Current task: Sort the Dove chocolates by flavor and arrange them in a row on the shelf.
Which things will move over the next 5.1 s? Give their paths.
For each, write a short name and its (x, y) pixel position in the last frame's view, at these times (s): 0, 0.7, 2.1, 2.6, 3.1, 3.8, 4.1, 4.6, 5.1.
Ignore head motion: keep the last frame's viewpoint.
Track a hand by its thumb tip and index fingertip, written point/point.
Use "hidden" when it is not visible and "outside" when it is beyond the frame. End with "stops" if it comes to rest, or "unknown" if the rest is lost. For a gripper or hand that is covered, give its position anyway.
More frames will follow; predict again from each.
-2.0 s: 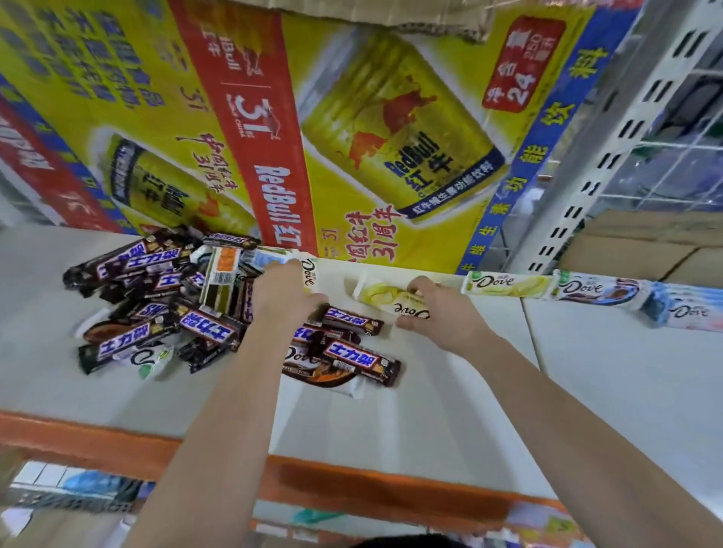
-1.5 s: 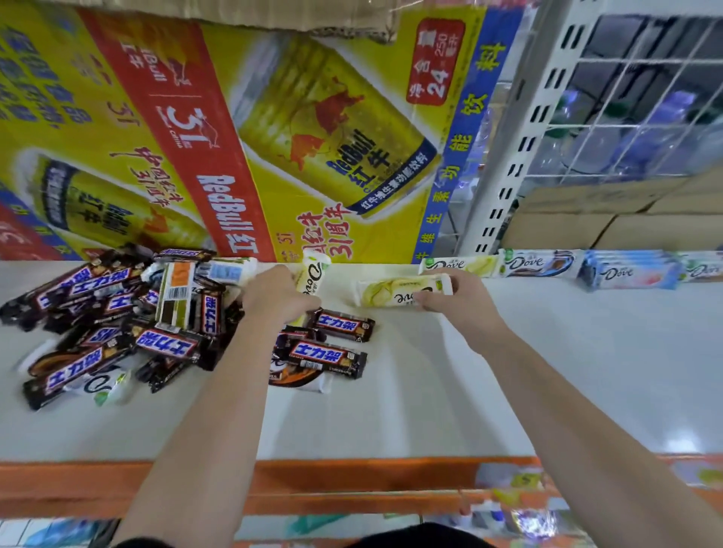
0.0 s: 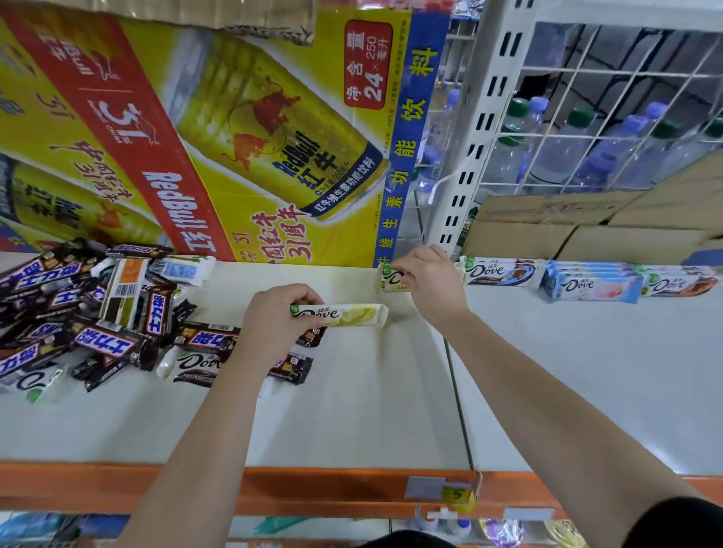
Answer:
yellow Dove bar: (401, 276) (420, 274) hidden hidden hidden hidden hidden hidden hidden
yellow Dove bar: (338, 315) (391, 299) (418, 281) stops
white and brown Dove bar: (201, 366) (201, 366) (201, 366) (186, 366) (187, 361) (310, 357) (433, 371) (576, 369) (598, 358)
white and brown Dove bar: (123, 292) (123, 292) (123, 292) (123, 292) (120, 286) (219, 262) (351, 309) (456, 348) (503, 345)
left hand: (325, 319)/(325, 308) (375, 300)/(373, 290) (296, 312)/(294, 309) (133, 309)/(131, 302) (138, 306)/(100, 295) (215, 282)/(196, 283) (349, 340)/(345, 327) (452, 363)/(457, 337) (504, 367)/(508, 336)
right hand: (406, 279)/(396, 268) (451, 335)/(443, 333) (360, 341)/(349, 341) (204, 368)/(219, 353) (196, 388)/(217, 343) (323, 360)/(325, 338) (431, 375)/(437, 357) (570, 370)/(573, 358) (590, 366)/(599, 355)

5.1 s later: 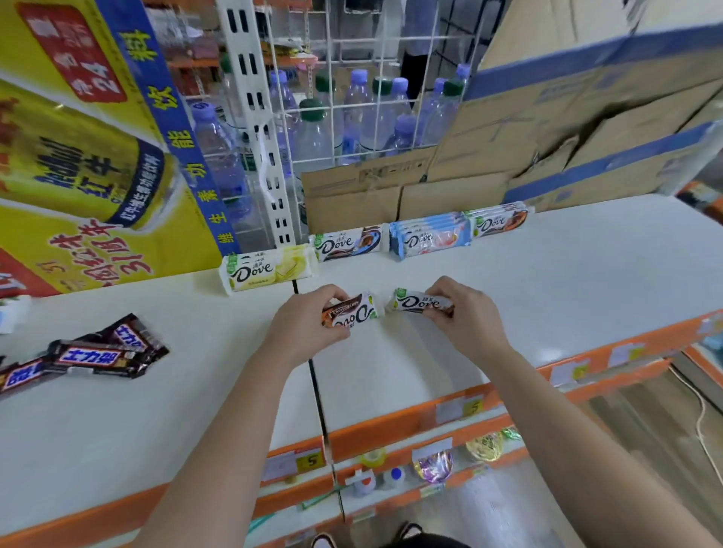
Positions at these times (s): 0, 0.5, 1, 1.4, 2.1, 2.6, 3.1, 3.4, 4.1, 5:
white and brown Dove bar: (421, 303) (502, 261) (506, 225) (507, 224) (518, 222) (518, 222) hidden hidden hidden hidden
white and brown Dove bar: (349, 312) (427, 286) (428, 279) (427, 281) (473, 240) (480, 248) (490, 235) (487, 236) (499, 231) (499, 231)
left hand: (351, 332)/(351, 302) (439, 300)/(431, 278) (451, 290)/(438, 266) (452, 291)/(436, 266) (507, 230)/(494, 201) (495, 240)/(488, 228) (503, 235)/(493, 225) (496, 238)/(482, 223) (296, 312)/(289, 318) outside
right hand: (427, 311)/(432, 299) (501, 271)/(502, 261) (507, 237)/(503, 222) (503, 235)/(506, 220) (538, 260)/(533, 257) (540, 259)/(534, 257) (542, 258)/(535, 257) (539, 255)/(533, 257) (355, 296)/(345, 299) outside

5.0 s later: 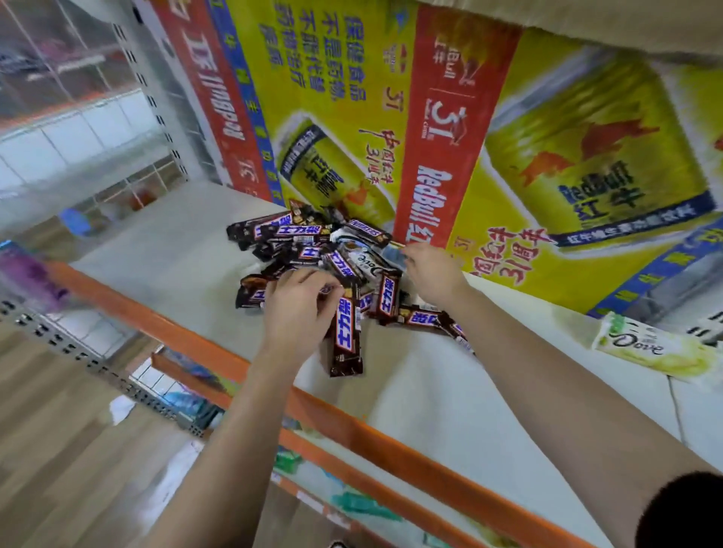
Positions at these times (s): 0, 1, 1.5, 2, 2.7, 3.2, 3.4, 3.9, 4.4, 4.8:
white and blue Dove bar: (391, 255) (475, 264) (650, 366) outside outside outside outside outside hidden hidden
white and blue Dove bar: (361, 258) (402, 253) (553, 327) (701, 440) (694, 445) (677, 430) (682, 434) outside outside outside
left hand: (335, 290)/(334, 290) (393, 252)/(398, 248) (558, 325)/(534, 331) (712, 450)/(696, 441) (697, 472)/(683, 424) (682, 474)/(675, 417) (686, 474)/(690, 423) outside outside outside
right hand: (409, 261)/(408, 265) (490, 273)/(488, 267) (625, 371)/(632, 343) outside outside outside outside outside outside outside

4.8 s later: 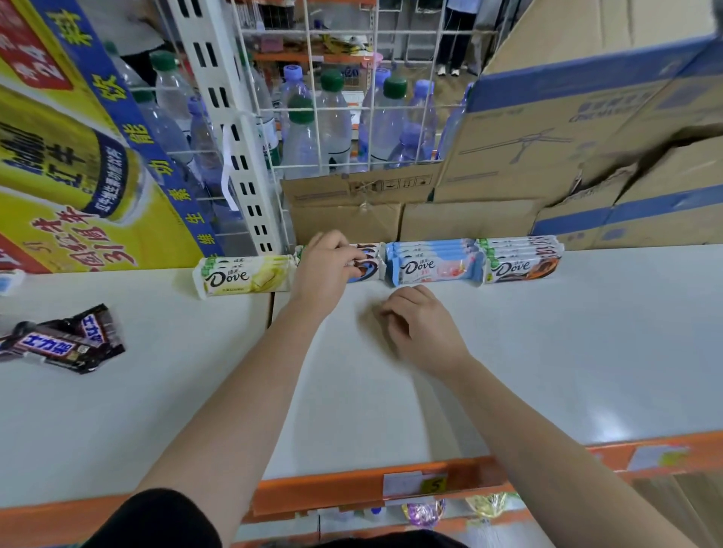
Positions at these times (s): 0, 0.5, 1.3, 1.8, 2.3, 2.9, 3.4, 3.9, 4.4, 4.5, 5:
white and brown Dove bar: outside outside outside outside outside outside outside (96, 333) (232, 337) (231, 339) (223, 344)
white and blue Dove bar: (354, 267) (351, 267) (317, 268) (317, 268) (317, 268) (317, 268) (317, 268) (317, 268) (317, 268) (317, 268) hidden
white and blue Dove bar: (9, 282) (9, 282) (9, 282) outside outside outside (13, 311) (243, 295) (336, 275) (335, 279) (326, 271)
left hand: (355, 271)/(357, 254) (343, 264)/(347, 258) outside outside outside outside outside (138, 336)/(146, 314) (258, 344)/(254, 323) (254, 355)/(254, 324) (234, 361)/(241, 319)
right hand: (396, 318)/(383, 315) (388, 312)/(373, 306) outside outside outside outside (11, 334)/(20, 311) (238, 303)/(259, 272) (338, 283)/(323, 273) (333, 287)/(325, 272) (328, 277)/(324, 267)

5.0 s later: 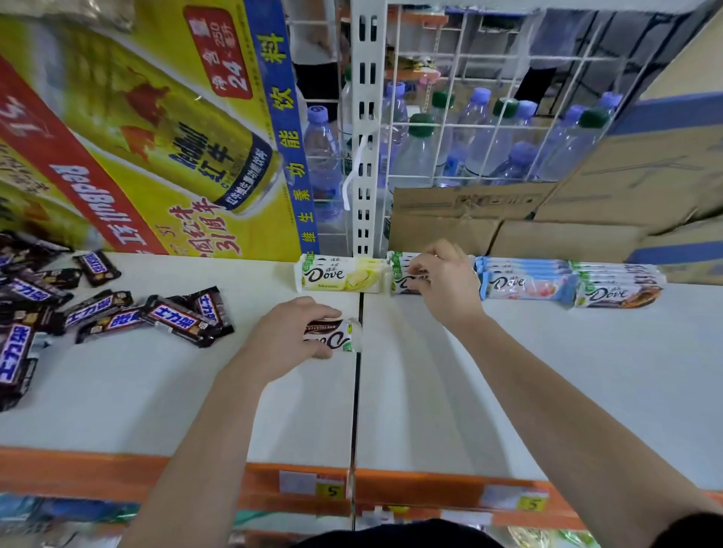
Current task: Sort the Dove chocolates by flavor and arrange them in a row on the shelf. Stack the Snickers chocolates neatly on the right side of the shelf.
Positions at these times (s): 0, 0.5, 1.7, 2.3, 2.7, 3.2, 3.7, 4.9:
white and brown Dove bar: (330, 336) (352, 296) (469, 333) (620, 306) (623, 300) (615, 295) stops
left hand: (332, 354)/(339, 315) (345, 290)/(336, 272) (459, 329)/(459, 321) (618, 309)/(612, 296) (618, 302)/(613, 294) (526, 307)/(522, 297) (261, 367)/(264, 352) outside
right hand: (417, 284)/(415, 274) (421, 313)/(416, 306) (557, 372)/(551, 368) (664, 364)/(653, 359) (668, 365)/(654, 358) (599, 341)/(590, 335) (350, 344)/(340, 338) (42, 314)/(39, 308)

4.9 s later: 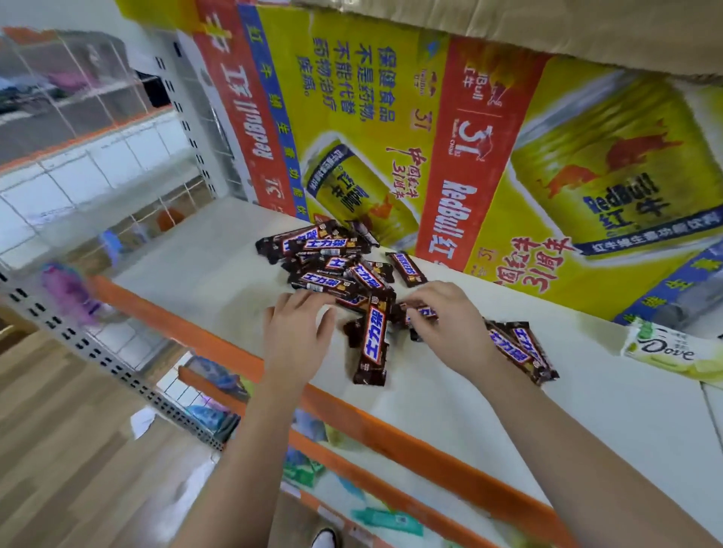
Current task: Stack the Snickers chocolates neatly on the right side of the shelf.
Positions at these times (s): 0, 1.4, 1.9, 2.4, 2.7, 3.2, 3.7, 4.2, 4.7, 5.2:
Snickers bar: (374, 336) (408, 330) (554, 387) outside outside outside outside outside outside outside
Snickers bar: (345, 299) (345, 293) (487, 319) outside outside outside outside outside outside outside
left hand: (328, 311)/(331, 304) (335, 295)/(343, 276) (487, 351)/(488, 306) outside outside outside outside outside outside outside
right hand: (411, 309)/(405, 302) (405, 309)/(397, 312) (537, 406)/(553, 361) outside outside outside outside outside outside outside

